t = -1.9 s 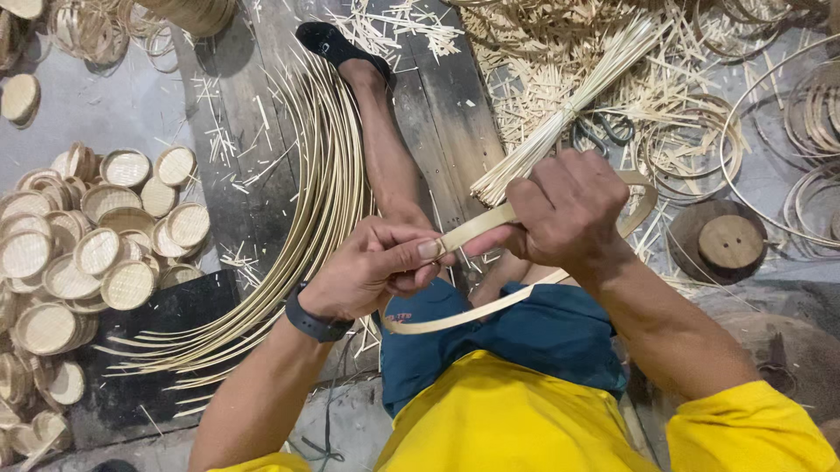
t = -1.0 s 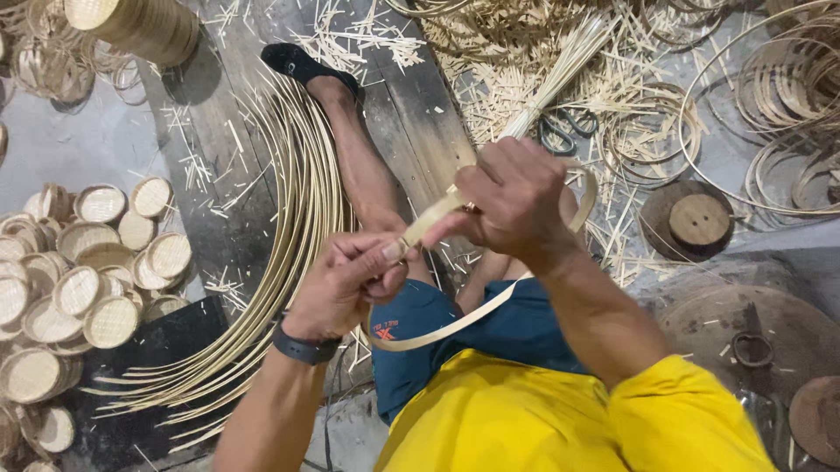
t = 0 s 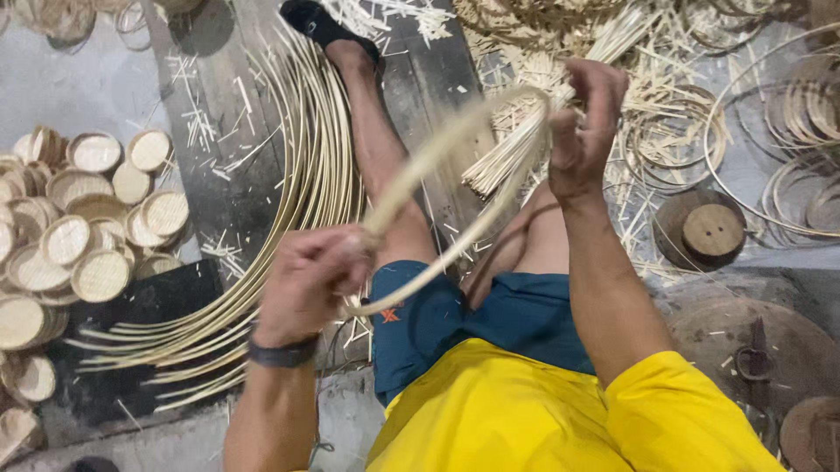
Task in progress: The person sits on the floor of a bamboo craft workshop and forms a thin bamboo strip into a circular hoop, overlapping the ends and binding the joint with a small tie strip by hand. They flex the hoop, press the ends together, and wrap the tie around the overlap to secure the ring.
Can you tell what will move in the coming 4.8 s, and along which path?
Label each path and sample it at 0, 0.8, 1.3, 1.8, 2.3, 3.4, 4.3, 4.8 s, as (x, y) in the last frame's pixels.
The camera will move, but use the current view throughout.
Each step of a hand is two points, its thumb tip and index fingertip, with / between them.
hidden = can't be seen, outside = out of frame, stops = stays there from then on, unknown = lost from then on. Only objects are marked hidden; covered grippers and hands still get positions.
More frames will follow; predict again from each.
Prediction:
bamboo hoop: (449, 203) (398, 194) (538, 216) (545, 233) (547, 236) (551, 240) (552, 217) (552, 234)
thin bamboo tie strip: hidden hidden hidden (509, 272) (493, 273) (483, 271) (497, 264) (474, 238)
left hand: (352, 241)/(376, 242) (323, 301)/(344, 285) (473, 239)/(486, 249) (467, 265)/(469, 280) (472, 274)/(476, 276) (479, 276)/(477, 297) (473, 237)/(477, 249) (472, 269)/(472, 278)
right hand: (568, 123)/(569, 79) (422, 186)/(431, 176) (655, 212)/(640, 223) (517, 286)/(517, 290) (507, 287)/(511, 296) (487, 253)/(486, 256) (527, 306)/(530, 317) (480, 165)/(471, 189)

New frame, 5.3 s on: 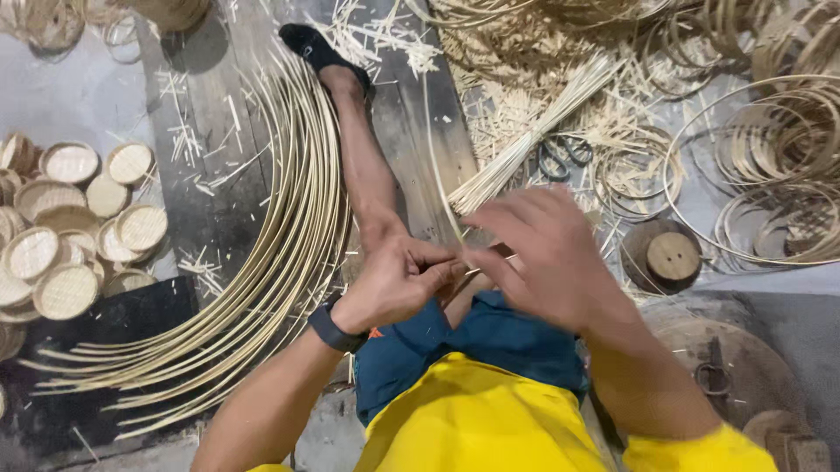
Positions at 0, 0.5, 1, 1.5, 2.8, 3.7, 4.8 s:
bamboo hoop: (512, 246) (527, 252) (464, 193) (507, 218) (395, 181) (461, 358) (333, 312)
thin bamboo tie strip: (440, 184) (497, 256) (439, 245) (462, 256) (340, 245) (386, 236) (431, 216)
left hand: (459, 269)/(471, 264) (458, 278)/(461, 289) (427, 258)/(439, 249) (444, 272)/(457, 271) (327, 271)/(304, 248) (382, 251)/(382, 238) (432, 214)/(435, 203)
right hand: (462, 257)/(466, 237) (494, 238)/(500, 239) (440, 267)/(438, 252) (455, 236)/(459, 234) (339, 255)/(324, 247) (382, 217)/(387, 213) (434, 222)/(439, 217)

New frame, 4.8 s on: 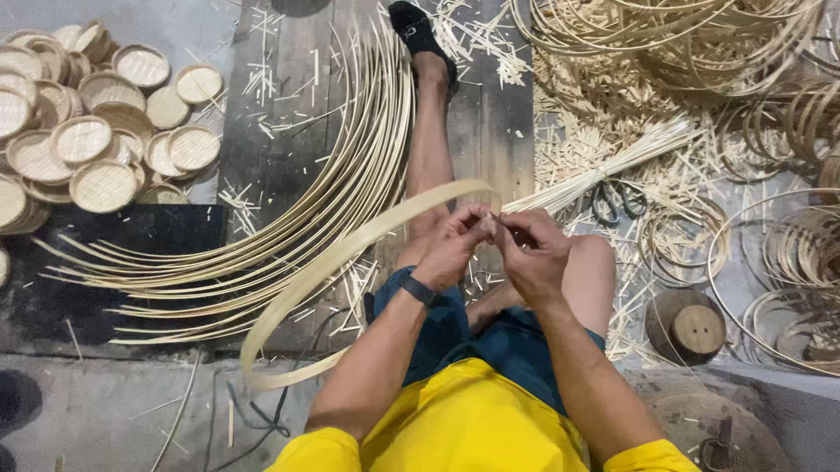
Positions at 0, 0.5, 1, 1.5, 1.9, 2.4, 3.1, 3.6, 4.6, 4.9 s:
bamboo hoop: (371, 282) (374, 253) (374, 241) (400, 204) (412, 200) (565, 161) (567, 283) (563, 280) (556, 307) (559, 311)
thin bamboo tie strip: (493, 219) (510, 220) (511, 231) (512, 251) (518, 241) (474, 224) (457, 228) hidden hidden hidden
left hand: (495, 218)/(500, 208) (505, 211)/(513, 215) (508, 218)/(519, 229) (505, 230)/(516, 253) (505, 225)/(511, 258) (487, 229)/(477, 217) (447, 232)/(442, 242) (453, 224)/(463, 246) (443, 225)/(450, 256) (447, 220)/(455, 249)
right hand: (496, 226)/(503, 223) (509, 235)/(519, 234) (516, 248)/(523, 238) (523, 243)/(521, 237) (530, 232)/(531, 227) (517, 251)/(508, 243) (503, 194)/(504, 195) (461, 256)/(483, 219) (448, 250)/(478, 230) (454, 248)/(482, 232)

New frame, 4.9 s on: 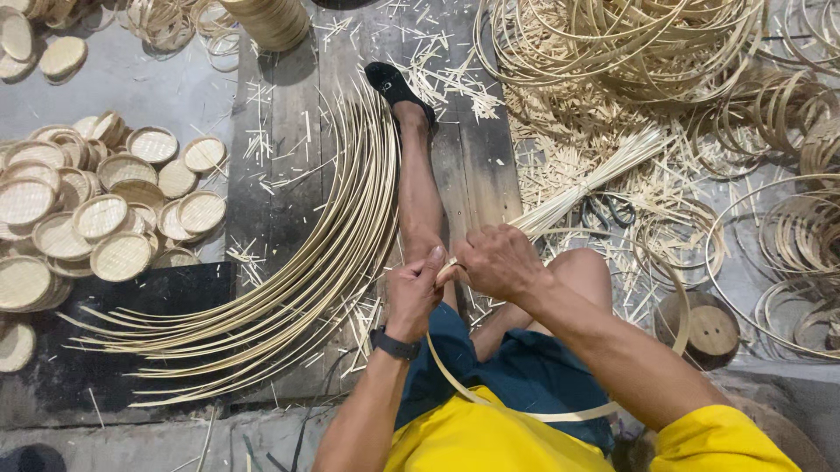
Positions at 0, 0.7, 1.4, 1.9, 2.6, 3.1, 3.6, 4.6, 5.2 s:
bamboo hoop: (556, 325) (474, 227) (484, 295) (469, 211) (523, 237) (522, 151) (507, 197) (496, 192) (492, 218)
left hand: (438, 249)/(449, 277) (334, 229)/(358, 233) (370, 226)/(374, 249) (345, 235)/(375, 239) (445, 340)/(442, 326) (476, 246)/(471, 216) (507, 236)/(508, 218) (496, 242)/(499, 232) (485, 327)/(494, 316)
right hand: (447, 275)/(471, 257) (602, 185)/(567, 189) (554, 177)/(584, 201) (587, 210)/(565, 204) (589, 212)/(583, 206) (546, 231)/(537, 215) (514, 259)/(516, 244) (509, 268)/(510, 259) (604, 233)/(592, 230)

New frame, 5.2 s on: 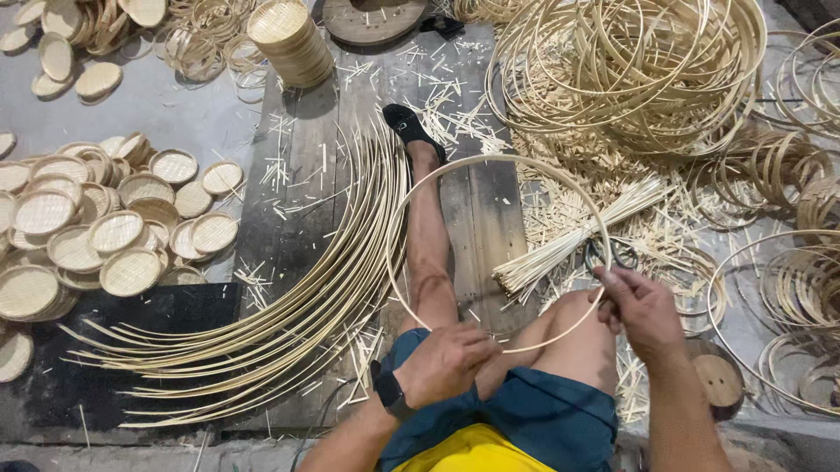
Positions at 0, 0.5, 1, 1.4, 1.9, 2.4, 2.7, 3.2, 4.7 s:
bamboo hoop: (499, 254) (501, 260) (490, 300) (484, 328) (488, 391) (459, 334) (447, 323) outside (746, 288)
left hand: (489, 363)/(498, 351) (383, 272)/(396, 278) (361, 280)/(375, 292) (344, 284)/(355, 311) (328, 304)/(336, 339) (289, 295)/(309, 322) (289, 305)/(318, 319) (308, 337)/(314, 339) (350, 348)/(353, 333)
right hand: (608, 275)/(595, 272) (598, 285)/(590, 276) (621, 286)/(592, 283) (620, 297)/(587, 296) (627, 279)/(607, 300) (606, 303)/(590, 285) (576, 296)/(563, 283) (839, 208)/(802, 211) (565, 310)/(567, 280)

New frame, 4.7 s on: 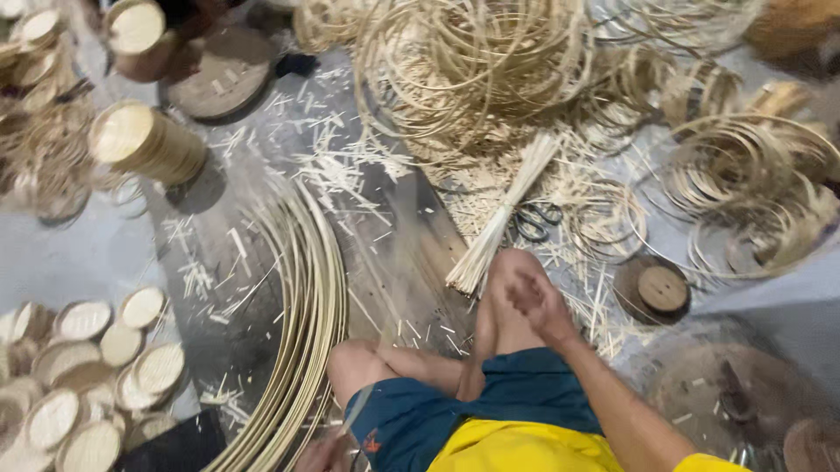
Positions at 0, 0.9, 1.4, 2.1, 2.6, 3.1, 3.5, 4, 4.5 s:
long flat bamboo strip: (374, 354) (467, 386) (431, 360) (426, 361) (429, 357) (430, 354) (428, 351) (431, 347) (433, 343)
left hand: (347, 421)/(343, 405) outside (264, 339)/(276, 355) (384, 305)/(385, 324) (401, 310)/(406, 324) (411, 327)/(421, 329) (421, 336)/(431, 344) (421, 350)/(434, 349) (417, 329)/(425, 346)
right hand: (519, 293)/(509, 265) (712, 167)/(699, 163) (513, 195)/(510, 173) (448, 304)/(398, 325) (443, 310)/(406, 317) (441, 326)/(433, 307) (441, 335)/(437, 322) (442, 346)/(433, 330) (445, 321)/(465, 281)

